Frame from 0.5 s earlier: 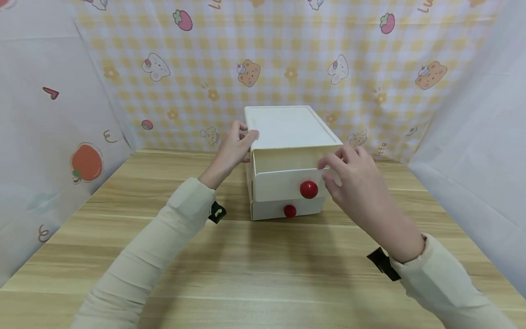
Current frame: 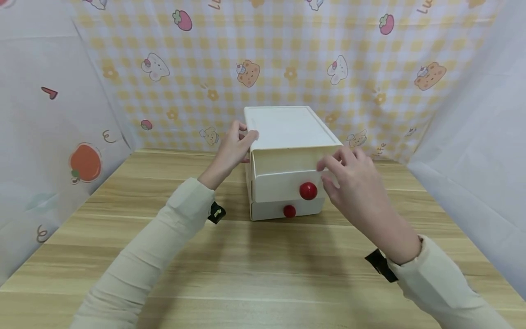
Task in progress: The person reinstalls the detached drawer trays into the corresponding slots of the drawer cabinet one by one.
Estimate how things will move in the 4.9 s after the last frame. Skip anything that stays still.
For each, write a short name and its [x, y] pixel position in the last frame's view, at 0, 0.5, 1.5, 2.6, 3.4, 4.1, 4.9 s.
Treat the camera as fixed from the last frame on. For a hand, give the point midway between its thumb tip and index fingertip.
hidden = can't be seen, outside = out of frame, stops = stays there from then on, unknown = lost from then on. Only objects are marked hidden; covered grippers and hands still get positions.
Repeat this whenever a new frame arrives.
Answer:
white drawer tray with red knob: [304, 181] [302, 178] [298, 165] [296, 160] stops
left hand: [251, 132] [251, 131] [251, 131] [248, 131] [254, 161] [253, 163] [251, 158]
right hand: [321, 174] [319, 170] [311, 155] [314, 149] [331, 159] [331, 165] [330, 170]

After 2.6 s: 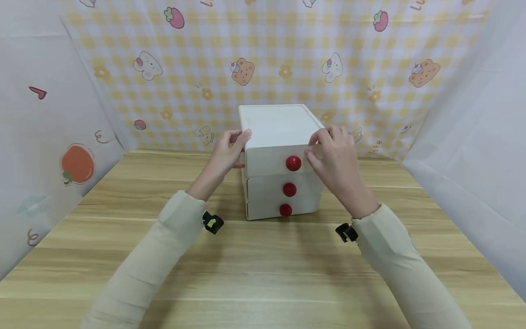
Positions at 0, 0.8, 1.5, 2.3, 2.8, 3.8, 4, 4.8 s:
white drawer tray with red knob: [291, 159] [292, 159] [292, 159] [292, 159] [291, 159] [285, 153] [285, 152] [285, 146]
white drawer cabinet: [284, 161] [284, 161] [284, 161] [284, 161] [286, 161] [284, 153] [284, 153] [284, 148]
left hand: [242, 129] [249, 160] [248, 162] [245, 157] [244, 163] [239, 161] stops
right hand: [309, 147] [326, 157] [327, 163] [326, 169] [322, 175] [317, 178] [315, 179] [317, 172]

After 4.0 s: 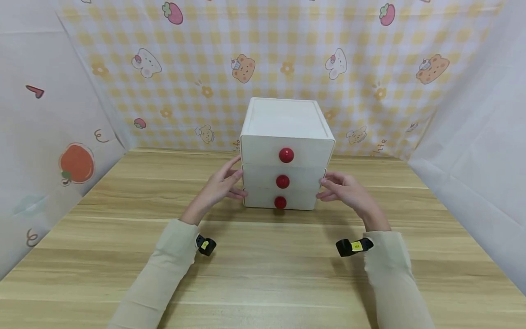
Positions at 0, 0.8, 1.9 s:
white drawer tray with red knob: [287, 152] [287, 145] [286, 141]

